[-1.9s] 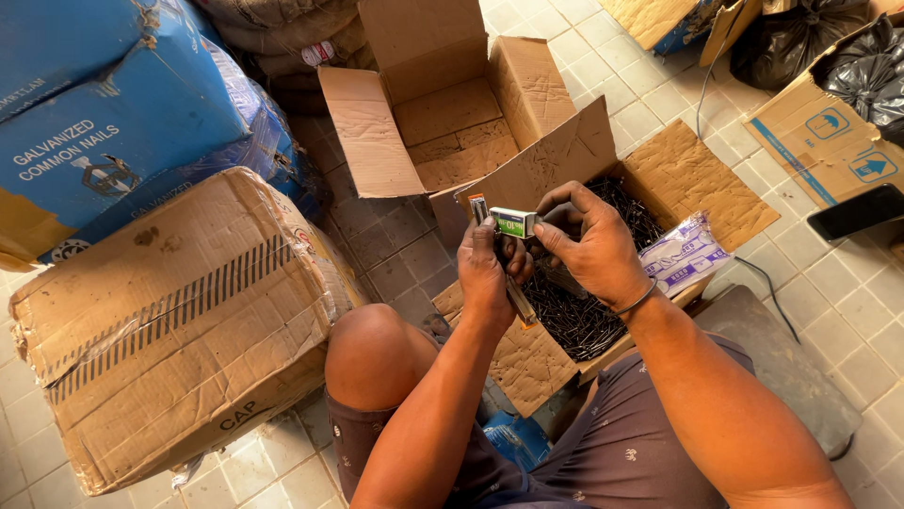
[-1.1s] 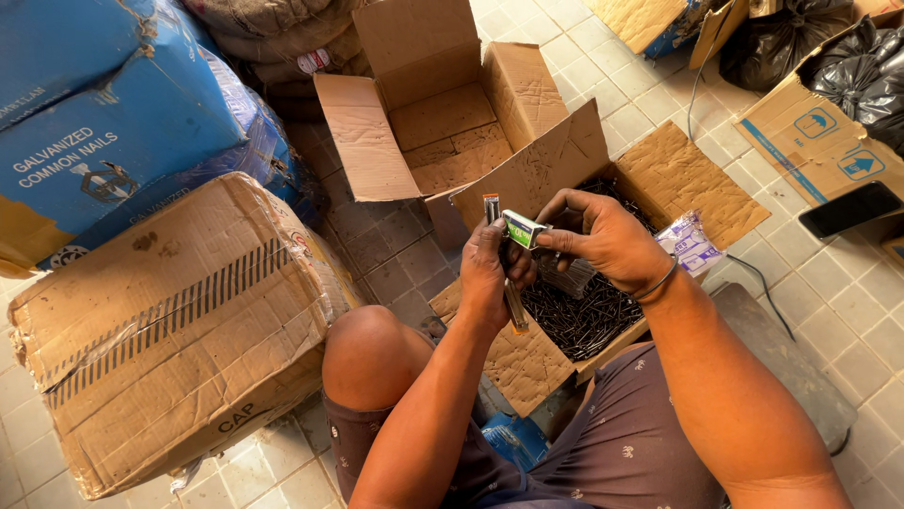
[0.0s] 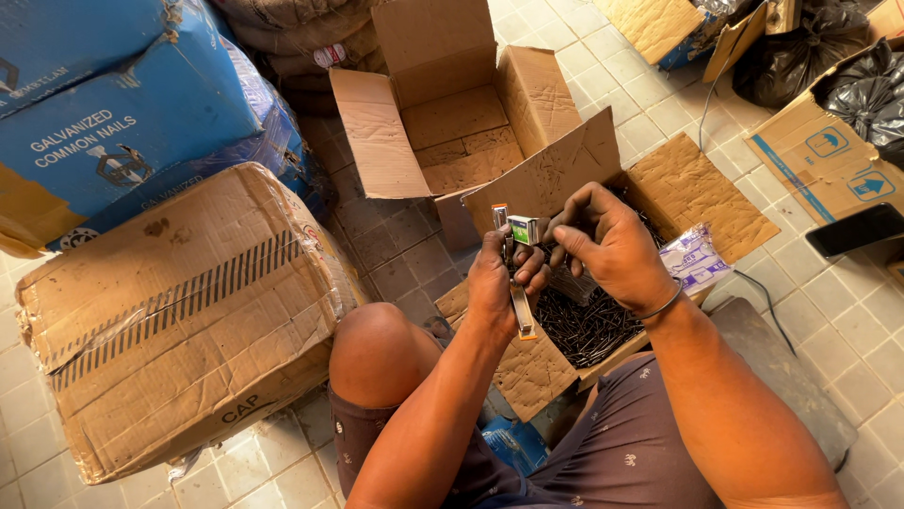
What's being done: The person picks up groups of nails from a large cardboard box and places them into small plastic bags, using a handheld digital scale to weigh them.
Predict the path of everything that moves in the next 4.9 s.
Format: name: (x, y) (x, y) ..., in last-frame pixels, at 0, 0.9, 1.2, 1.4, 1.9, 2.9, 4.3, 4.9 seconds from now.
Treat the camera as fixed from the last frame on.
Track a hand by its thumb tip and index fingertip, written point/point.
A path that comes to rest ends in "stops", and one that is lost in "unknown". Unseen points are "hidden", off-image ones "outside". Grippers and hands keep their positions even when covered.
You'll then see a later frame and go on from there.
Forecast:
metal stapler with orange tips: (514, 274) (303, 319) (280, 337) (289, 330) (400, 303) (526, 303) (525, 309) (521, 310)
small green staple box: (523, 229) (258, 268) (244, 285) (252, 294) (271, 316) stops
strip of staples: hidden hidden hidden hidden hidden (557, 260) (538, 280) (536, 284)
left hand: (512, 232)/(516, 253) (273, 280)/(291, 305) (254, 307)/(262, 325) (271, 298)/(270, 304) (404, 269)/(404, 255) (541, 277)/(538, 264) (544, 305)/(523, 279) (545, 310)/(521, 284)
right hand: (554, 234)/(559, 229) (313, 244)/(310, 251) (284, 263)/(283, 261) (308, 263)/(302, 252) (462, 241)/(444, 240) (569, 260)/(559, 254) (554, 290)/(547, 283) (552, 289)/(543, 288)

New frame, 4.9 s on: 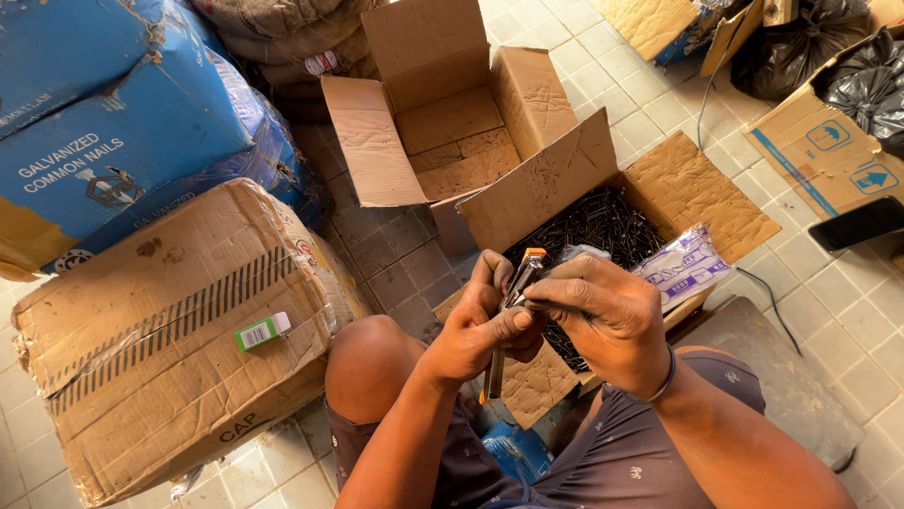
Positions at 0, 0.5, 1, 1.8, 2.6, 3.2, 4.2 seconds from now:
metal stapler with orange tips: (507, 322) (503, 325) (502, 326) (490, 344) (467, 340) (445, 276) (507, 298)
left hand: (530, 322)/(506, 295) (533, 327)/(503, 297) (534, 331)/(501, 301) (509, 305)/(498, 325) (491, 346)/(484, 348) (485, 294)/(472, 283) (524, 285)/(528, 248)
right hand: (535, 303)/(525, 302) (525, 306)/(522, 305) (525, 309)/(520, 304) (507, 294)/(504, 280) (484, 340)/(483, 330) (478, 304)/(471, 276) (533, 260)/(528, 233)

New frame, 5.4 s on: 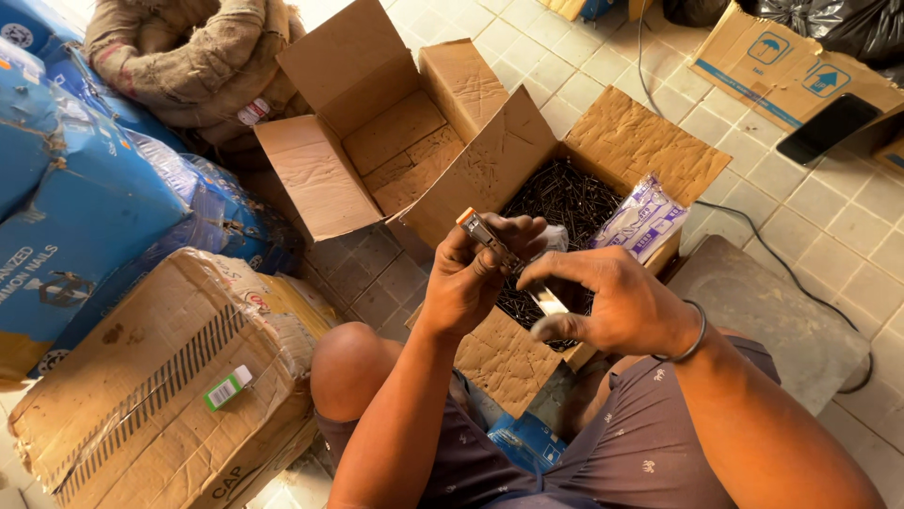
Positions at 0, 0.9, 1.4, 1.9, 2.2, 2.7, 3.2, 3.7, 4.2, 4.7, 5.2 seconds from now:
metal stapler with orange tips: (514, 264) (517, 279) (504, 250) (513, 245) (539, 217) (610, 198) (561, 230) (558, 227) (567, 224) (558, 233) (549, 241)
small clear bag of nails: (551, 240) (551, 240) hidden hidden hidden (546, 253) (546, 259) (542, 260) (546, 260) (550, 264) (540, 265)
left hand: (500, 260)/(508, 229) (508, 282)/(518, 245) (506, 273)/(507, 216) (496, 272)/(505, 229) (522, 261)/(516, 198) (550, 238)/(546, 206) (544, 236)/(550, 227) (548, 244)/(551, 228) (539, 238)/(546, 235) (551, 247)/(543, 248) (546, 244)/(545, 235)
right hand: (533, 343)/(517, 293) (513, 314)/(497, 276) (503, 288)/(512, 254) (504, 276)/(525, 219) (534, 240)/(535, 211) (590, 224)/(613, 201) (534, 247)/(551, 238) (537, 237)/(554, 233) (543, 240)/(554, 237) (544, 243)/(541, 233) (543, 243)/(540, 231)

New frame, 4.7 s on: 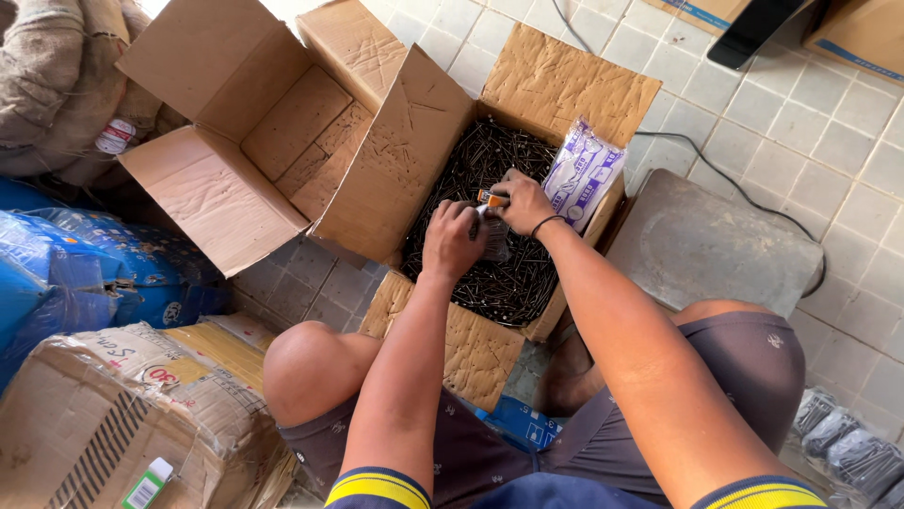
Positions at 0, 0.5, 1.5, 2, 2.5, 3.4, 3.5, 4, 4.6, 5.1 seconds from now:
metal stapler with orange tips: (494, 199) (487, 209) (494, 230) (503, 232) (504, 219) (521, 214) (518, 216) (513, 225) (512, 233) (510, 233)
left hand: (489, 219)/(481, 222) (485, 214)/(482, 204) (488, 245)/(487, 236) (496, 235)/(494, 222) (490, 236)/(492, 221) (500, 231)/(499, 223) stops
right hand: (482, 214)/(476, 203) (482, 213)/(476, 202) (489, 237)/(486, 228) (493, 238)/(483, 227) (501, 229)/(491, 211) (515, 219)/(504, 203) (525, 214)/(500, 207) (511, 208)/(501, 215) (497, 221)/(497, 223) (520, 244)/(500, 229)

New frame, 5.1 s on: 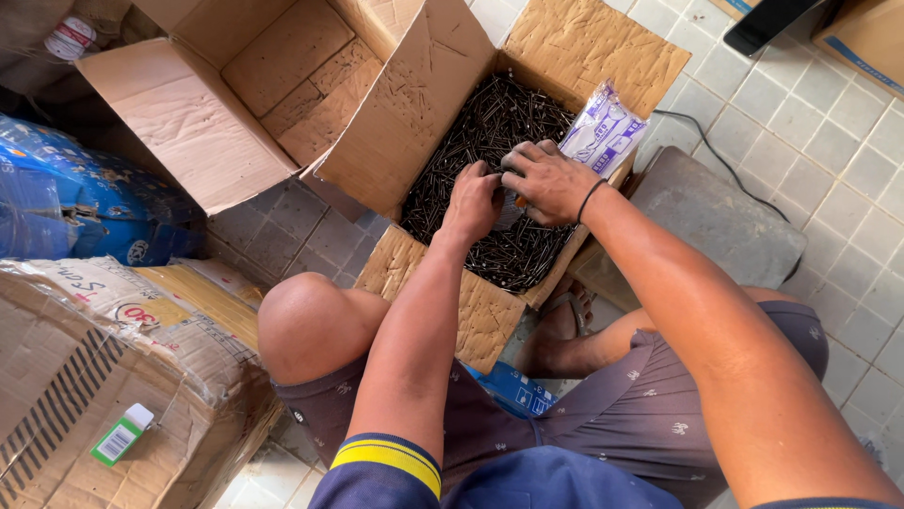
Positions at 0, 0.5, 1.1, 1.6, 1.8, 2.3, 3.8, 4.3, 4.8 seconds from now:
metal stapler with orange tips: (518, 197) (528, 178) (525, 179) (523, 177) (521, 177) (519, 175) (516, 178) (510, 178) (501, 167)
left hand: (510, 195)/(510, 189) (514, 192)/(517, 184) (512, 194)/(509, 183) (512, 193)/(509, 179) (511, 194)/(505, 179) (513, 195)/(515, 185) (501, 192)/(492, 176) (503, 190)/(497, 178) (499, 192)/(502, 181)
right hand: (527, 209)/(509, 191) (530, 189)/(508, 146) (504, 203)/(507, 172) (503, 194)/(507, 173) (502, 195)/(505, 171) (499, 186)/(505, 174) (498, 187)/(504, 161) (489, 197)/(502, 170) (481, 188)/(490, 170)

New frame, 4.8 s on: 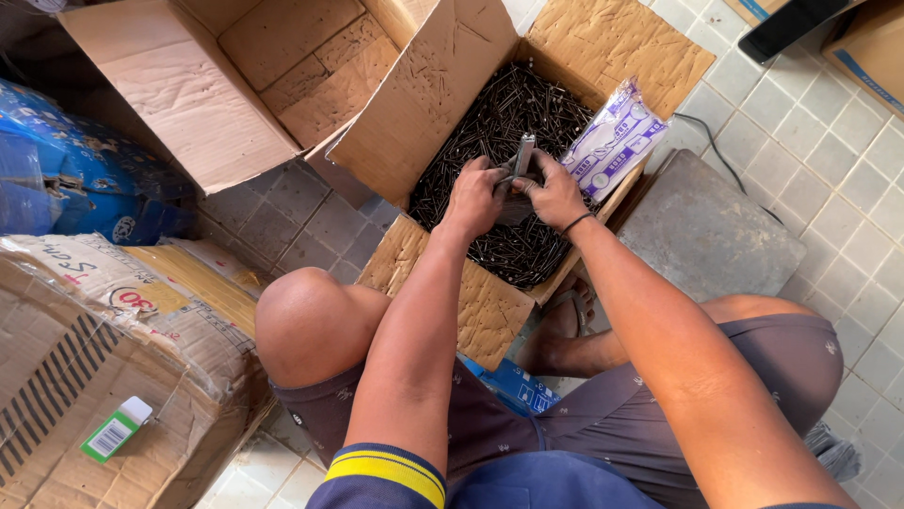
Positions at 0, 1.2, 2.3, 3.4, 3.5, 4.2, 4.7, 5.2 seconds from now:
left hand: (517, 187)/(520, 175) (519, 186)/(514, 179) (520, 185)/(518, 171) (506, 185)/(496, 185) (507, 187)/(498, 184) (507, 189)/(501, 183) (504, 188)/(504, 180) (502, 191)/(509, 172)
right hand: (500, 181)/(510, 164) (517, 176)/(534, 174) (520, 161)/(526, 148) (514, 177)/(532, 155) (506, 185)/(536, 152) (493, 203)/(510, 168) (488, 204)/(507, 179) (489, 198)/(503, 176)

